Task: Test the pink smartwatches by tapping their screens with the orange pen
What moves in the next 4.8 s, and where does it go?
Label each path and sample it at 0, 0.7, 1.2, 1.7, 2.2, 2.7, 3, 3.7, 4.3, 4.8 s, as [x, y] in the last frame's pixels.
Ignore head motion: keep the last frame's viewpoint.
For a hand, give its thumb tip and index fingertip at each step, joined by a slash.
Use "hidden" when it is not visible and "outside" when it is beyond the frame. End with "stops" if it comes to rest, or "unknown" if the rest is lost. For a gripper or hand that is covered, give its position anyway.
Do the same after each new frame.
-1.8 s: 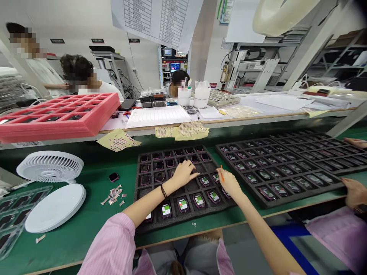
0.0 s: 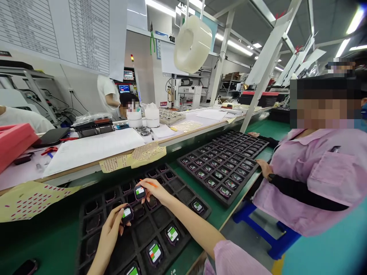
orange pen: [151, 184] [151, 190] [149, 197] stops
pink smartwatch: [127, 214] [124, 213] [120, 219] [117, 221] [118, 220] [118, 221] [117, 218] [118, 219] [118, 219] [117, 228]
pink smartwatch: [140, 192] [138, 195] [128, 206] [127, 210] [129, 209] [129, 210] [128, 207] [132, 208] [130, 208] [134, 213]
left hand: [126, 210]/[127, 205] [125, 211]/[123, 205] [123, 215]/[125, 207] [124, 216]/[124, 209] [122, 215]/[124, 208] [121, 215]/[124, 208] [124, 216]/[123, 207] [127, 217]/[123, 208] [129, 218]/[123, 208] [122, 215]/[125, 215]
right hand: [139, 182]/[136, 189] [141, 193]/[138, 190] [139, 204]/[136, 196] [138, 203]/[136, 198] [140, 200]/[137, 198] [139, 201]/[137, 199] [138, 208]/[136, 197] [138, 205]/[139, 198] [137, 212]/[137, 197] [138, 202]/[139, 202]

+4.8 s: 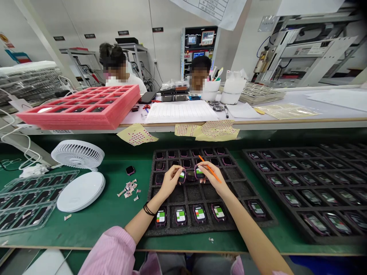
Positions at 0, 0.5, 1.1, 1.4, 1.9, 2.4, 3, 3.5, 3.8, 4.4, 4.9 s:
pink smartwatch: [182, 176] [183, 172] [183, 171] [182, 170] [181, 176] [181, 171] [181, 176] [183, 168] stops
pink smartwatch: [200, 173] [197, 171] [196, 168] [196, 167] [201, 171] [198, 168] [201, 172] [196, 165] [198, 166] stops
left hand: [184, 169]/[184, 170] [184, 171]/[183, 165] [183, 170]/[183, 164] [185, 173]/[182, 164] [183, 170]/[183, 171] [186, 175]/[182, 165] [184, 170]/[183, 171] [186, 173]/[183, 161] stops
right hand: [199, 167]/[198, 167] [196, 170]/[197, 165] [198, 169]/[196, 163] [195, 172]/[196, 162] [199, 167]/[199, 166] [195, 174]/[197, 163] [198, 168]/[199, 167] [196, 172]/[196, 161] [197, 171]/[198, 161] [200, 167]/[199, 162] [197, 171]/[199, 162]

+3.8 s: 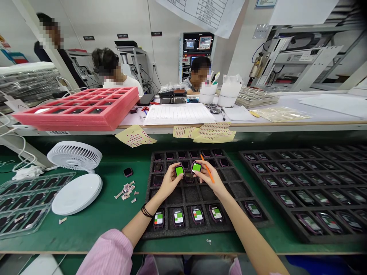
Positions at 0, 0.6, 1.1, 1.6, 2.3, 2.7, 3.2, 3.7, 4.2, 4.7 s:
orange pen: [208, 169] [209, 168] [208, 168] [211, 168] [201, 173] [197, 175] [201, 180] [201, 181] [209, 175] [209, 176]
pink smartwatch: [179, 170] [180, 170] [179, 170] [179, 171] [185, 177] [183, 179] [186, 184] [183, 185] [183, 178] [181, 176]
pink smartwatch: [196, 167] [199, 169] [198, 168] [202, 170] [192, 177] [190, 176] [191, 182] [189, 183] [187, 177] [185, 175]
left hand: [183, 174]/[180, 164] [183, 174]/[180, 162] [184, 175]/[180, 164] [183, 175]/[180, 164] [188, 183]/[188, 172] [186, 183]/[190, 172] [193, 189]/[192, 174] [192, 190]/[193, 176] [190, 184]/[188, 170] [188, 182]/[185, 168]
right hand: [195, 172]/[196, 162] [198, 168]/[197, 163] [195, 172]/[197, 163] [201, 165]/[201, 166] [192, 172]/[189, 169] [188, 179]/[185, 169] [190, 186]/[185, 177] [188, 188]/[183, 177] [198, 168]/[189, 166] [206, 165]/[198, 178]

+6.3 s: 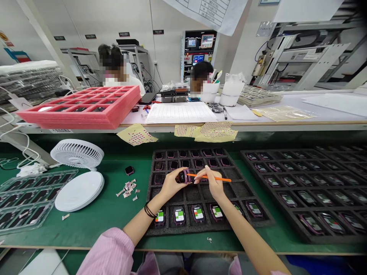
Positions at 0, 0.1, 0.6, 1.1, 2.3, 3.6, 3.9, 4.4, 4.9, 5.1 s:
orange pen: [209, 177] [209, 177] [209, 173] [202, 173] [237, 176] [180, 210] [200, 181] [203, 166] stops
pink smartwatch: [183, 176] [184, 176] [185, 177] [185, 178] [205, 178] [219, 176] [219, 176] [219, 176] hidden hidden
pink smartwatch: [188, 176] [188, 176] [190, 176] [192, 175] [224, 173] [232, 174] stops
pink smartwatch: [159, 217] [159, 217] [159, 217] [159, 217] [159, 217] [159, 216] [163, 181] [179, 170] stops
pink smartwatch: [179, 215] [179, 215] [179, 215] [179, 215] [179, 215] [174, 218] [188, 183] [194, 170] stops
left hand: [189, 182]/[188, 169] [189, 182]/[188, 169] [192, 183]/[188, 170] [193, 185]/[190, 169] [208, 185]/[207, 179] [153, 225]/[160, 211] [168, 190]/[163, 176] [179, 167]/[179, 164] [180, 168]/[180, 164] [182, 170]/[180, 165]
right hand: [207, 167]/[196, 179] [206, 167]/[196, 179] [201, 168]/[198, 175] [190, 177]/[201, 176] [227, 173]/[226, 178] [175, 209]/[170, 211] [190, 179]/[185, 178] [194, 166]/[191, 165] stops

